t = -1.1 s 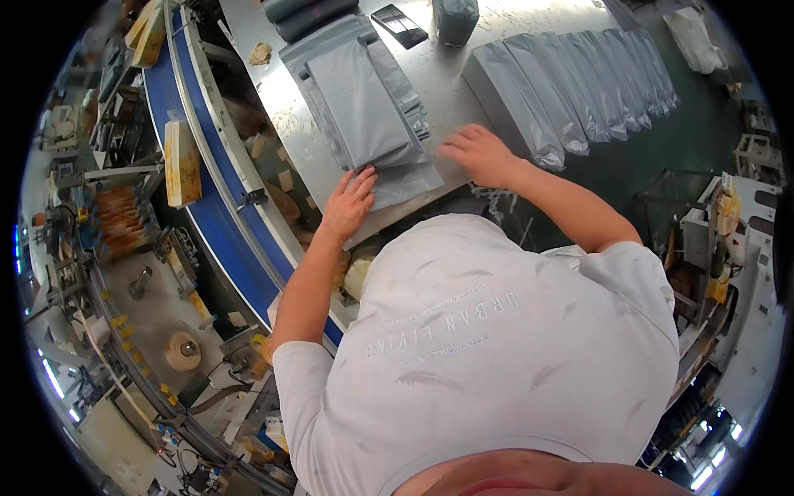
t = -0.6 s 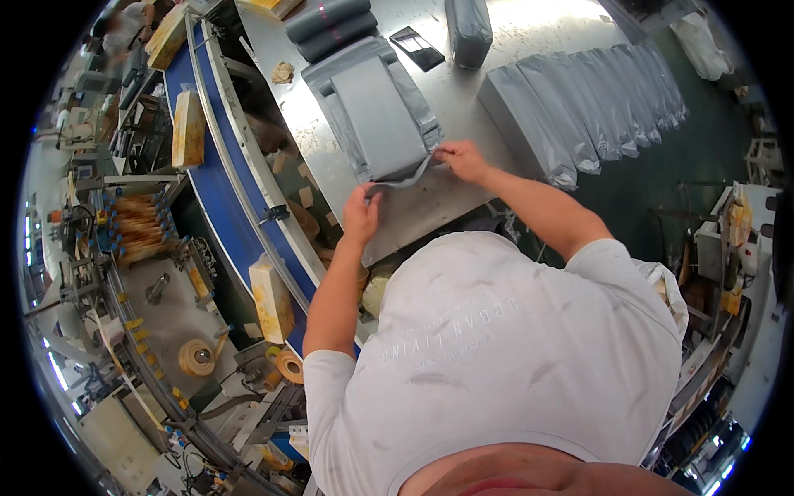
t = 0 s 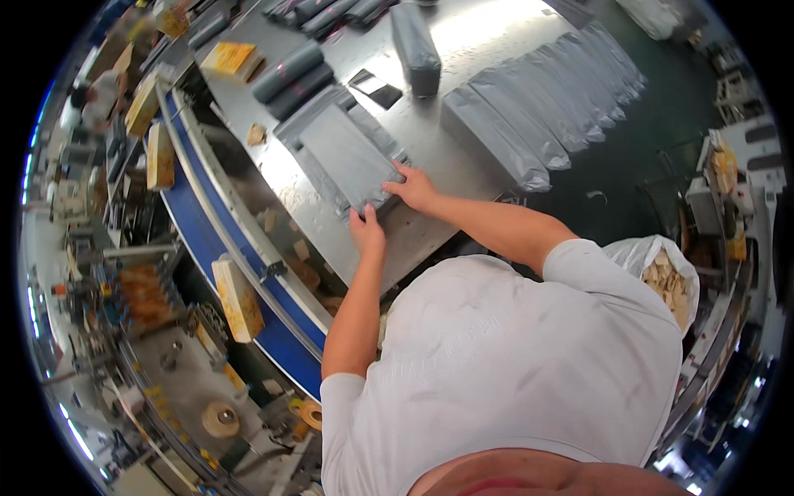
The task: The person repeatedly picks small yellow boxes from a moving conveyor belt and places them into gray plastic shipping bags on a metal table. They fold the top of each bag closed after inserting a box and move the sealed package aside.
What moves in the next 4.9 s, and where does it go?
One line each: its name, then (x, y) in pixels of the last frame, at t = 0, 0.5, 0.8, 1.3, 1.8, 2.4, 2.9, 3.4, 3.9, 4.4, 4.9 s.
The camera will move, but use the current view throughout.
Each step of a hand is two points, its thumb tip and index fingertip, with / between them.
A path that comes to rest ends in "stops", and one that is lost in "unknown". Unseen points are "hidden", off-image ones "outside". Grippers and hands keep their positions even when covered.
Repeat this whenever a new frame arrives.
gray bagged package: (350, 156) (459, 153) (462, 158) (450, 172) (450, 167) (466, 145) (609, 71) (588, 70) (597, 68) stops
row of gray bagged packages: (527, 114) (527, 114) (527, 114) (536, 120) (529, 116) (532, 114) (640, 48) (627, 50) stops
left hand: (372, 206)/(364, 201) (458, 199)/(441, 176) (452, 181)/(435, 168) (440, 188)/(428, 178) (438, 185)/(423, 175) (400, 203)/(400, 193) (578, 91)/(557, 87) (565, 107)/(532, 97) (540, 175)/(527, 170) (488, 312)/(485, 318) (497, 336)/(498, 339)
right hand: (388, 187)/(389, 164) (517, 188)/(518, 173) (608, 122)/(609, 119) (559, 108)/(565, 91) (559, 97)/(572, 89) (587, 100)/(571, 91) (638, 38)/(630, 42) (631, 42)/(617, 50) (609, 152)/(606, 158) (510, 192)/(503, 188) (402, 253)/(384, 253)

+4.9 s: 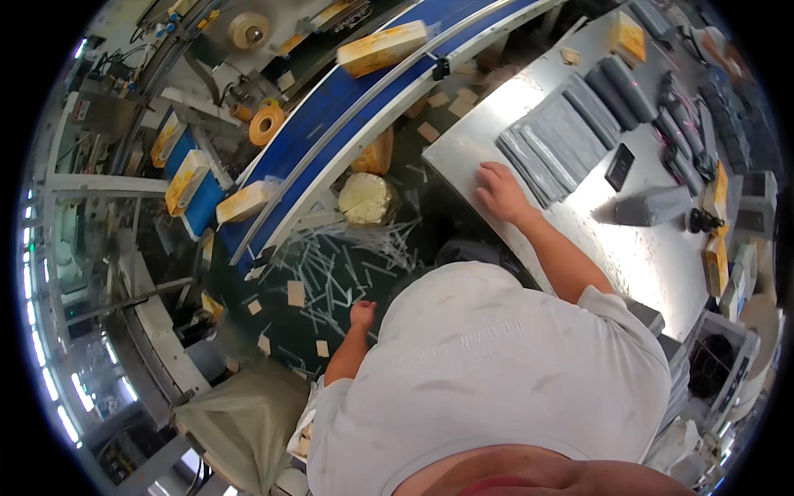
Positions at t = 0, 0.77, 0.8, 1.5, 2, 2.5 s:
yellow floral box: (247, 202) (300, 137) (303, 133) (505, 111) (526, 180) (536, 188)
flat gray plastic shipping bag: (553, 149) (553, 149) (553, 149) (553, 150) (568, 148) (570, 142)
left hand: (377, 301)/(372, 303) (305, 147)/(304, 114) (308, 144)/(308, 111) (486, 89)/(492, 77) (541, 141)/(534, 114) (546, 159)/(559, 150)
right hand: (482, 191)/(481, 172) (473, 195)/(471, 182) (473, 196)/(471, 182) (565, 193)/(573, 197) (549, 190)/(552, 183) (562, 194)/(568, 173)

